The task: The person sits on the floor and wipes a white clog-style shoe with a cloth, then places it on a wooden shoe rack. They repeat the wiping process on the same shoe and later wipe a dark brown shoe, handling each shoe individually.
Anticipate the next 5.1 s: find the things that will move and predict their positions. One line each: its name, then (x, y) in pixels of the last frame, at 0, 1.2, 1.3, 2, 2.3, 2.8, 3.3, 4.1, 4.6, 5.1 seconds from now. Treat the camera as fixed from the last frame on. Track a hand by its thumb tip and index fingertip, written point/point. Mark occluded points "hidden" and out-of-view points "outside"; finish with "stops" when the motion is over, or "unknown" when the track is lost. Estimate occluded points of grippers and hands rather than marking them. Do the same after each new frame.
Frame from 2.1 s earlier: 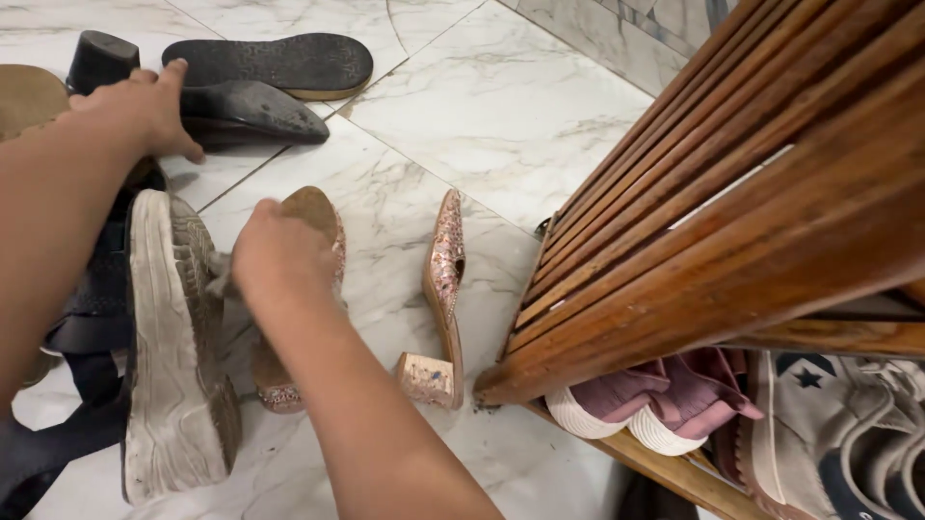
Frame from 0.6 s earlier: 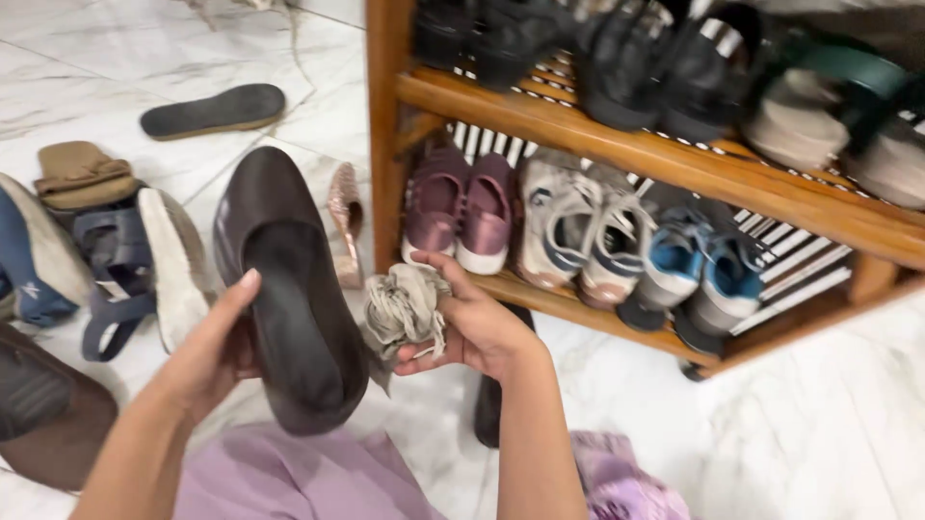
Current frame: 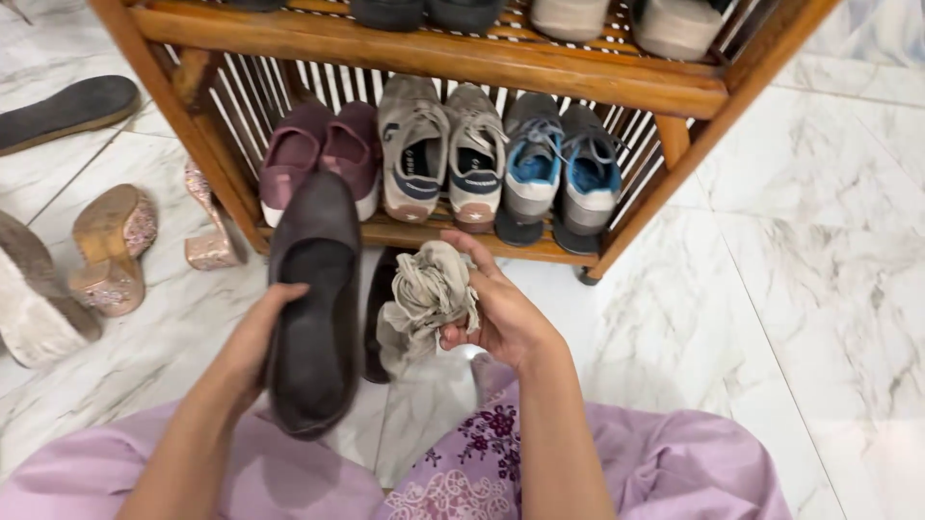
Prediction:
dark brown heeled shoe: (315, 303) (323, 333) (339, 332) (353, 305) (353, 305) (379, 344) (413, 318) (388, 314) (402, 326) (408, 347)
dark brown heeled shoe: (380, 311) (380, 311) (380, 311) (411, 286) (442, 351) (480, 323) stops
crumpled grey-beige cloth: (428, 296) (377, 294) (390, 293) (443, 302) (451, 298) (441, 315) (429, 316) (352, 284) (337, 297) (401, 273)
left hand: (296, 288)/(323, 302) (324, 305)/(328, 316) (339, 310)/(343, 321) (413, 323)/(408, 294) (436, 341)/(431, 329) (359, 327)/(343, 295) (418, 287)/(417, 266) (360, 284)/(333, 262) (344, 293)/(323, 284) (388, 290)/(390, 264)
right hand: (453, 268)/(441, 234) (404, 293)/(402, 269) (419, 293)/(422, 270) (466, 279)/(455, 275) (470, 293)/(463, 262) (452, 308)/(455, 276) (433, 317)/(441, 261) (497, 228)/(500, 210) (388, 332)/(384, 288) (403, 344)/(396, 296)

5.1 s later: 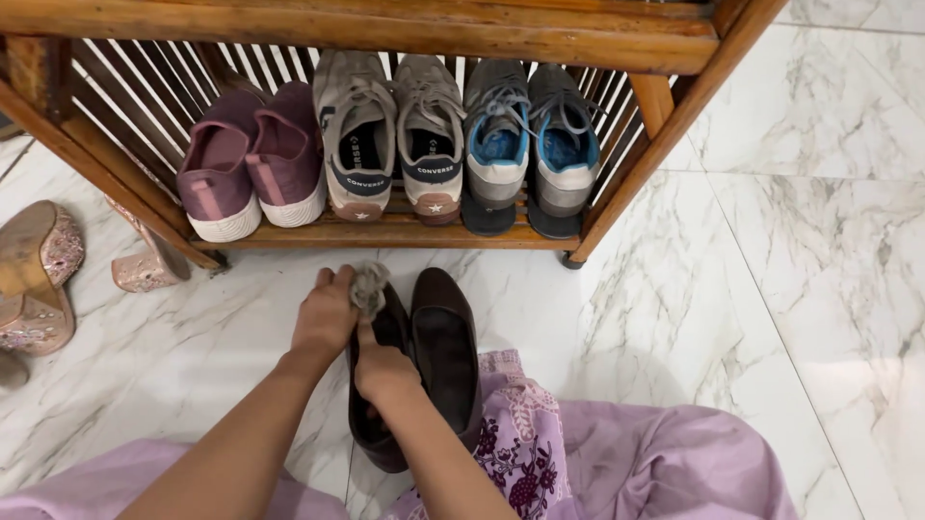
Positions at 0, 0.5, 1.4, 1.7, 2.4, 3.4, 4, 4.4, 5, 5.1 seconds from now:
dark brown heeled shoe: (382, 373) (382, 372) (385, 371) (367, 378) (334, 413) (342, 396) (338, 405) (337, 407) (334, 395) (329, 397)
crumpled grey-beige cloth: (367, 289) (373, 300) (373, 300) (319, 320) (284, 351) (308, 337) (337, 360) (345, 370) (307, 340) (297, 331)
left hand: (353, 310)/(353, 279) (364, 305)/(358, 290) (382, 333)/(360, 282) (339, 345)/(303, 315) (312, 362)/(272, 349) (306, 372)/(298, 334) (308, 387)/(323, 359) (325, 390)/(333, 362) (301, 362)/(298, 335) (296, 348)/(290, 324)
right hand: (374, 373)/(362, 316) (348, 376)/(402, 305) (367, 352)/(427, 300) (377, 323)/(434, 262) (329, 373)/(320, 334) (315, 428)/(314, 411) (319, 445)/(327, 426) stops

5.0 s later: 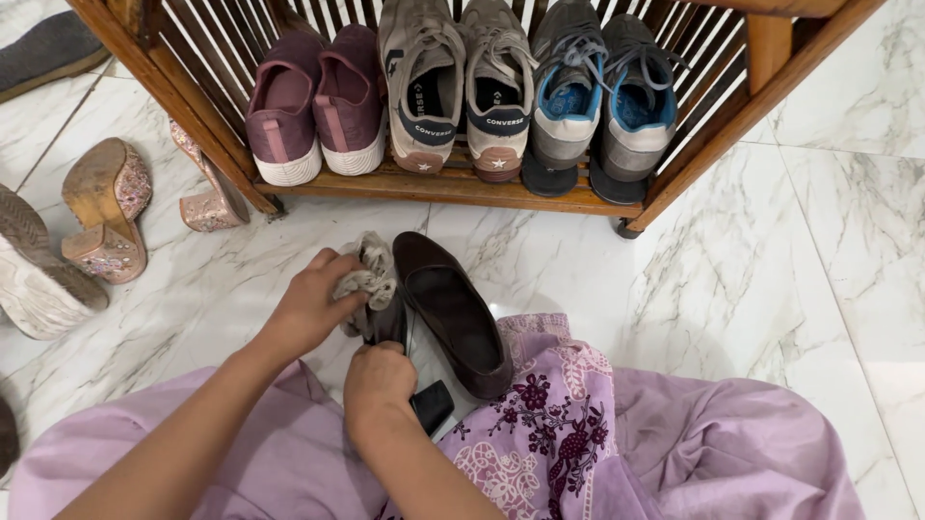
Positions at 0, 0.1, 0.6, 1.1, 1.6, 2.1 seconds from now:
crumpled grey-beige cloth: (369, 274) (359, 266) (353, 259) (398, 287) (395, 276) (383, 251)
left hand: (363, 295)/(360, 270) (358, 282)/(352, 259) (353, 266)/(345, 241) (382, 297)/(376, 272) (383, 286)/(377, 263) (390, 258)/(379, 243)

